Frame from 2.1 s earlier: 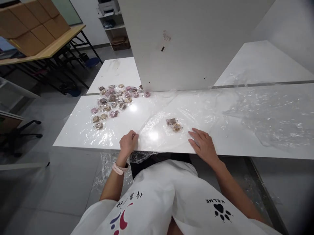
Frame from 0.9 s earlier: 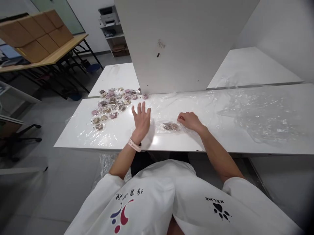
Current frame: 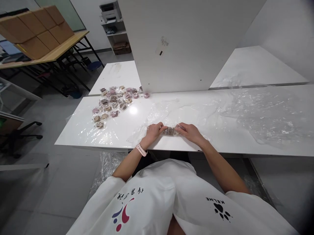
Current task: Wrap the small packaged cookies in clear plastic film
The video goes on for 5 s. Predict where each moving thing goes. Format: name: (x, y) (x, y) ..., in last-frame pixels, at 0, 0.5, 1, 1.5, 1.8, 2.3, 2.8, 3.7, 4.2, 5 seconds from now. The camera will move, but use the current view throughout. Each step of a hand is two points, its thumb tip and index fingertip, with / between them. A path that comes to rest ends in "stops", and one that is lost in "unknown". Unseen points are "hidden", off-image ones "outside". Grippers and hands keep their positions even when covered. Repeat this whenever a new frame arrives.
clear plastic film sheet: (169, 123) (170, 123) (167, 122) (171, 119) (173, 119) (160, 119) (158, 117) (179, 118) (177, 120) (169, 118)
pair of packaged cookies: (170, 131) (172, 131) (170, 126) (177, 126) (176, 125) (171, 127) (167, 126) (175, 130) (175, 125) (168, 119)
left hand: (166, 126)/(162, 129) (162, 135)/(165, 131) (128, 123)/(135, 119) (174, 130)/(177, 120) (174, 129)/(176, 121) (175, 134)/(178, 131) (150, 128)/(151, 128) (171, 134)/(179, 126) (170, 126)/(169, 124) (162, 116)/(161, 115)
right hand: (175, 128)/(176, 130) (186, 129)/(183, 126) (175, 128)/(174, 129) (192, 126)/(190, 126) (230, 128)/(233, 139) (171, 123)/(171, 125) (170, 127)/(165, 127) (176, 134)/(171, 128) (177, 126)/(176, 121) (173, 121)/(173, 119)

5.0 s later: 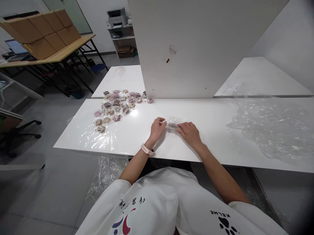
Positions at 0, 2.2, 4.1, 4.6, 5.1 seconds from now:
clear plastic film sheet: (173, 125) (225, 94) (225, 94) hidden hidden
pair of packaged cookies: (172, 126) (224, 95) (224, 95) hidden hidden
clear plastic film sheet: hidden (280, 125) (138, 133) (168, 136) (171, 133)
left hand: (166, 123)/(165, 122) (160, 126)/(163, 124) (137, 135)/(125, 120) (162, 170)/(165, 152) (160, 135)/(160, 126)
right hand: (177, 129)/(177, 127) (282, 131)/(274, 128) unknown

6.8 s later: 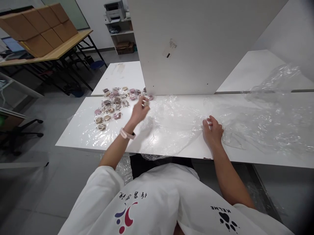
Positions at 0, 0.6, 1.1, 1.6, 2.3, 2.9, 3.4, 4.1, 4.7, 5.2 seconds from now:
clear plastic film sheet: (171, 127) (175, 127) (172, 130) (176, 131) (171, 131) (172, 138) (170, 128) (169, 126) (171, 128) (169, 125)
pair of packaged cookies: (145, 102) (174, 133) (169, 143) (169, 143) (169, 143) (169, 143) (169, 143) (166, 138) (167, 137) (165, 130)
left hand: (147, 107)/(149, 101) (174, 157)/(174, 135) (137, 153)/(137, 148) (152, 118)/(151, 118) (149, 164)/(146, 165) (152, 159)/(150, 164) (139, 141)/(137, 140) (136, 143)/(136, 147) (163, 135)/(162, 134) (162, 134)/(164, 131)
right hand: (204, 122)/(208, 117) (202, 128)/(207, 120) (205, 136)/(205, 137) (198, 141)/(206, 132) (205, 141)/(217, 135) (200, 149)/(205, 149) (198, 128)/(206, 123) (167, 146)/(163, 135) (170, 133)/(170, 133) (172, 135)/(168, 129)

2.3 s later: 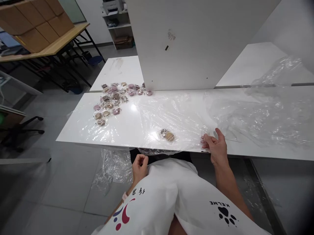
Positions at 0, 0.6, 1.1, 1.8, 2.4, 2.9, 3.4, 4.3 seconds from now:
clear plastic film sheet: (169, 125) (170, 132) (169, 122) (167, 120) (169, 122) (167, 119) (169, 117) (159, 119)
pair of packaged cookies: (167, 135) (167, 135) (167, 135) (164, 131) (165, 131) (163, 124) (168, 117) (165, 128)
left hand: (148, 157)/(145, 158) (151, 152)/(148, 157) (137, 135)/(136, 134) (135, 137)/(135, 141) (161, 129)/(161, 128) (160, 128)/(162, 125) (168, 120)/(169, 112) (162, 134)/(163, 129)
right hand: (203, 134)/(216, 129) (198, 142)/(202, 142) (196, 122)/(204, 117) (166, 140)/(161, 130) (169, 128)/(169, 128) (170, 129)/(167, 124) (169, 113)/(172, 115) (166, 129)/(161, 124)

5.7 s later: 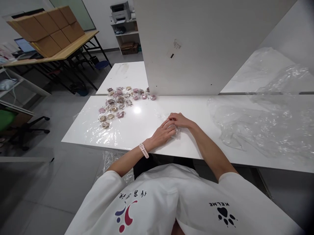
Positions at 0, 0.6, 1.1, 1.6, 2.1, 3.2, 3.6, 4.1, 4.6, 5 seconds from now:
clear plastic film sheet: (174, 125) (171, 121) (170, 123) (262, 86) (228, 87) stops
pair of packaged cookies: (174, 127) (171, 121) (170, 124) (259, 88) (227, 88) stops
clear plastic film sheet: hidden hidden hidden (226, 119) (226, 119) (166, 132) (168, 128) (184, 136) (183, 128) (181, 123)
left hand: (173, 133)/(176, 135) (170, 117)/(168, 121) (168, 118)/(166, 114) (164, 138)/(163, 130) (164, 137)/(164, 128) (148, 124)/(144, 120) (136, 108)/(133, 103) (165, 141)/(164, 130) (162, 125)/(160, 116) (163, 120)/(160, 111)
right hand: (170, 122)/(169, 124) (174, 121)/(174, 117) (167, 128)/(166, 116) (263, 80)/(264, 78) (226, 81)/(232, 82) (190, 120)/(197, 110) (213, 118)/(211, 113) (218, 124)/(219, 116) (219, 118)/(219, 113) (204, 128)/(208, 118)

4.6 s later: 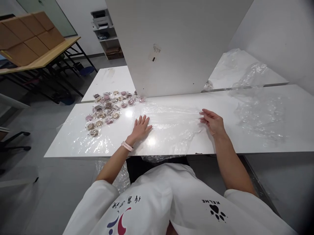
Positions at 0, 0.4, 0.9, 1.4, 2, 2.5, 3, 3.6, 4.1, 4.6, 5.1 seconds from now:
pair of packaged cookies: hidden (112, 118) (112, 118) (108, 118) (115, 122) (123, 124) (123, 127) (155, 124) (167, 135) stops
left hand: (152, 126)/(150, 118) (153, 121)/(149, 113) (158, 128)/(154, 119) (119, 116)/(109, 110) (127, 119)/(120, 116) (131, 125)/(129, 123) (129, 127)/(126, 125) (161, 124)/(159, 125) (163, 142)/(162, 130) (152, 154)/(154, 154) (161, 141)/(164, 136)
right hand: (203, 114)/(203, 109) (190, 125)/(194, 115) (210, 119)/(214, 110) (180, 129)/(178, 122) (180, 129)/(178, 121) (180, 129)/(179, 122) (180, 129)/(179, 122) (180, 128)/(178, 121) (183, 127)/(179, 123) (178, 157)/(172, 153) (172, 128)/(175, 132)

